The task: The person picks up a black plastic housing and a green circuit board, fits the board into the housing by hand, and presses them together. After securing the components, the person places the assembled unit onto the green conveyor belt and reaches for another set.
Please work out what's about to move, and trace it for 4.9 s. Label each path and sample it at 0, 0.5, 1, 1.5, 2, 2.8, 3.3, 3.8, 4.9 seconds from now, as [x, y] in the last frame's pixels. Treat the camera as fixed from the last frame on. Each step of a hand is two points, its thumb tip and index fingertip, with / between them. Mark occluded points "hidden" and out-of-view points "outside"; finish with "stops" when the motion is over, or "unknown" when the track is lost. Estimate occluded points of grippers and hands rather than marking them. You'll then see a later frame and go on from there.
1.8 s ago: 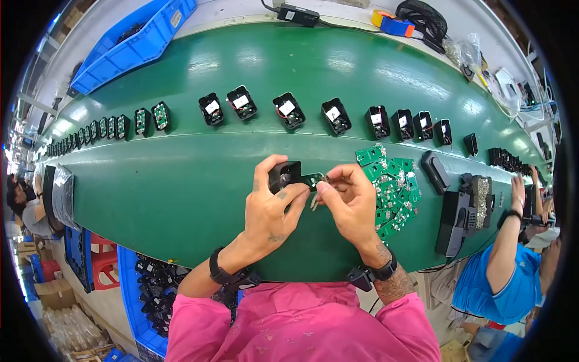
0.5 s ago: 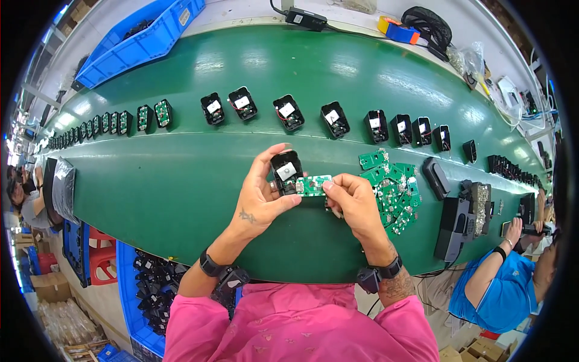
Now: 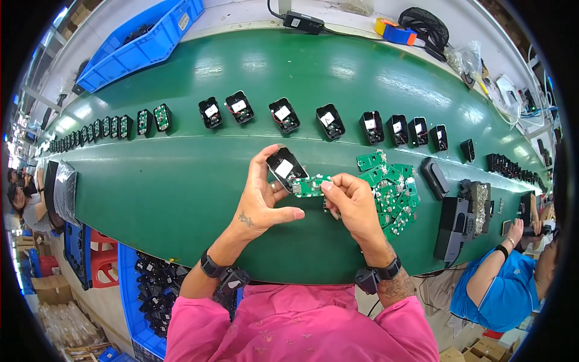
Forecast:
black plastic housing: [287, 169] [300, 182] [300, 179] [309, 188] [313, 191] [324, 188] stops
green circuit board: [311, 186] [305, 190] [306, 188] [310, 200] [312, 203] [327, 197] [325, 201] [327, 190] [326, 190]
left hand: [303, 209]/[279, 146] [303, 205]/[301, 162] [303, 201]/[298, 162] [300, 210]/[314, 171] [303, 211]/[319, 176] [315, 213]/[327, 173] [311, 196]/[323, 170] [323, 196]/[326, 169] [321, 188]/[322, 167]
right hand: [322, 185]/[322, 194] [319, 188]/[323, 182] [321, 194]/[324, 191] [320, 206]/[323, 205] [320, 210]/[323, 209] [331, 203]/[333, 201] [329, 202]/[334, 209] [332, 193]/[343, 202] [332, 189]/[331, 168]

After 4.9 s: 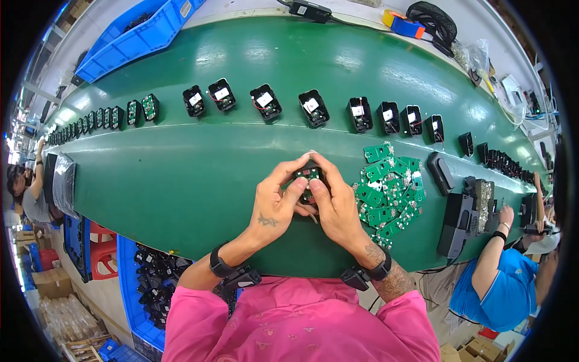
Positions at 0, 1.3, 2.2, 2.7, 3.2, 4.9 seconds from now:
black plastic housing: [308, 182] [300, 217] [170, 99] [170, 104] stops
green circuit board: [308, 183] hidden [170, 97] [169, 103] stops
black plastic housing: [194, 101] [194, 101] [194, 101] [193, 97] [310, 166] [351, 181]
left hand: [302, 180]/[305, 158] [271, 202]/[294, 176] [166, 92]/[163, 87] [202, 109]/[194, 79] [307, 180]/[316, 175] [336, 201]/[343, 166]
right hand: [314, 181]/[314, 158] [302, 217]/[297, 187] [368, 204]/[369, 185] [360, 207]/[353, 186] [363, 188]/[363, 170] [350, 203]/[353, 199]

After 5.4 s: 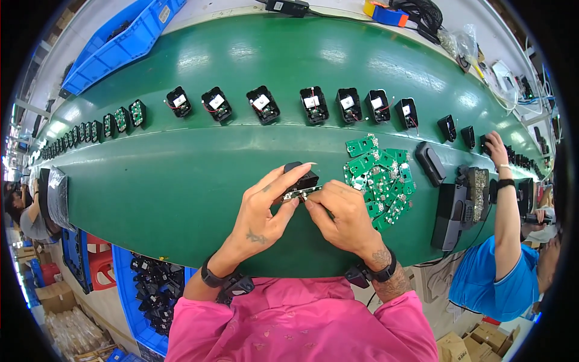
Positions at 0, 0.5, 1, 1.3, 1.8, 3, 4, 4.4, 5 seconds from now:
black plastic housing: [301, 178] [302, 180] [307, 182] [311, 182] [313, 182] [312, 183] [163, 108] stops
green circuit board: [302, 193] [305, 194] [311, 193] [312, 192] [311, 204] [313, 186] [162, 106] stops
black plastic housing: [178, 102] [178, 102] [178, 102] [178, 102] [178, 102] [178, 102] [178, 102] [178, 101] [300, 168]
left hand: [292, 200]/[306, 163] [293, 205]/[311, 173] [308, 209]/[306, 166] [308, 210]/[307, 165] [301, 200]/[315, 170] [305, 180]/[307, 165] [157, 105]/[153, 96] [179, 117]/[167, 84] [306, 191]/[292, 149]
right hand: [310, 205]/[313, 202] [310, 203]/[313, 202] [318, 194]/[321, 190] [320, 198]/[320, 200] [314, 206]/[320, 211] [319, 183]/[315, 159] [371, 156]/[369, 152] [385, 159]/[391, 146] [371, 179]/[384, 160]

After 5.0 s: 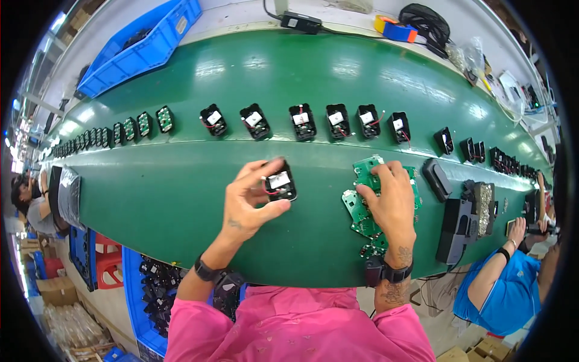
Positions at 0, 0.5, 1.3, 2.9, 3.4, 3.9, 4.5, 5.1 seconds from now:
black plastic housing: [280, 181] [295, 189] [317, 196] [320, 208] [325, 207] [317, 192] [327, 199] [333, 197]
green circuit board: hidden [380, 167] [327, 223] [322, 211] [320, 215] [317, 205] [325, 212] [328, 208]
left hand: [289, 203]/[279, 162] [294, 196]/[309, 182] [315, 224]/[324, 206] [320, 215]/[320, 182] [321, 218]/[324, 184] [310, 207]/[313, 173] [315, 214]/[330, 185] [314, 211]/[313, 178]
right hand: [362, 193]/[377, 174] [386, 171]/[390, 166] [325, 206]/[316, 207] [331, 208]/[332, 199] [326, 209]/[327, 205] [326, 211]/[330, 209] [328, 218]/[332, 216] [328, 205]/[332, 198]

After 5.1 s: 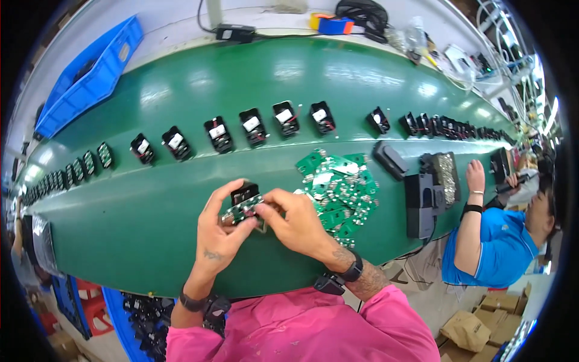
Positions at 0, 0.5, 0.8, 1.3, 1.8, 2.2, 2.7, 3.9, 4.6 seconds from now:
black plastic housing: [245, 197] [252, 198] [256, 200] [259, 201] [261, 206] [258, 207] [122, 154] [131, 155] [131, 155]
green circuit board: [242, 210] [253, 209] [261, 218] [259, 202] [261, 208] [257, 209] [121, 152] [130, 154] [130, 154]
black plastic housing: [142, 149] [142, 149] [142, 149] [142, 149] [142, 149] [142, 149] [142, 149] [280, 196] [283, 195]
green circuit board: hidden hidden hidden hidden hidden hidden hidden [282, 209] [297, 209]
left hand: [246, 216]/[238, 182] [256, 218]/[254, 184] [257, 211]/[258, 185] [257, 208]/[254, 180] [256, 201]/[254, 186] [250, 203]/[247, 188] [116, 155]/[112, 148] [279, 218]/[278, 166] [288, 220]/[266, 158]
right hand: [260, 207]/[264, 200] [264, 210]/[264, 210] [269, 207]/[274, 215] [269, 202]/[283, 208] [266, 202]/[262, 183] [263, 201]/[257, 181] [342, 152]/[346, 141] [281, 199]/[278, 194] [298, 191]/[297, 189]

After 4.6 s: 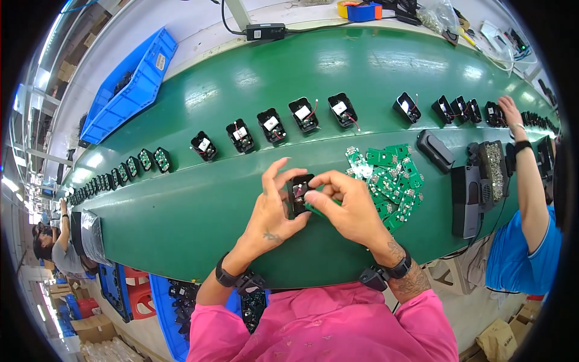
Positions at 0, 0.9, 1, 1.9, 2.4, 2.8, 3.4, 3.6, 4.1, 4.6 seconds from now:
black plastic housing: [301, 195] [304, 195] [305, 196] [303, 195] [302, 182] [306, 180] [318, 184] [308, 177] [319, 180] [321, 179]
green circuit board: [316, 208] [323, 223] [323, 228] [325, 176] [308, 187] [309, 187] [317, 192] [315, 186] [323, 192] [325, 192]
left hand: [309, 219]/[284, 157] [306, 206]/[283, 164] [309, 208]/[291, 168] [305, 192]/[306, 193] [309, 196]/[296, 164] [314, 194]/[305, 163] [323, 197]/[314, 165] [314, 193]/[301, 160] [318, 200]/[320, 167] [323, 198]/[324, 166]
right hand: [316, 190]/[317, 187] [314, 201]/[309, 194] [311, 204]/[309, 202] [329, 190]/[332, 168] [327, 194]/[322, 189] [329, 194]/[324, 182] [325, 196]/[325, 191] [329, 192]/[333, 186] [333, 198]/[335, 196] [334, 197]/[337, 194]

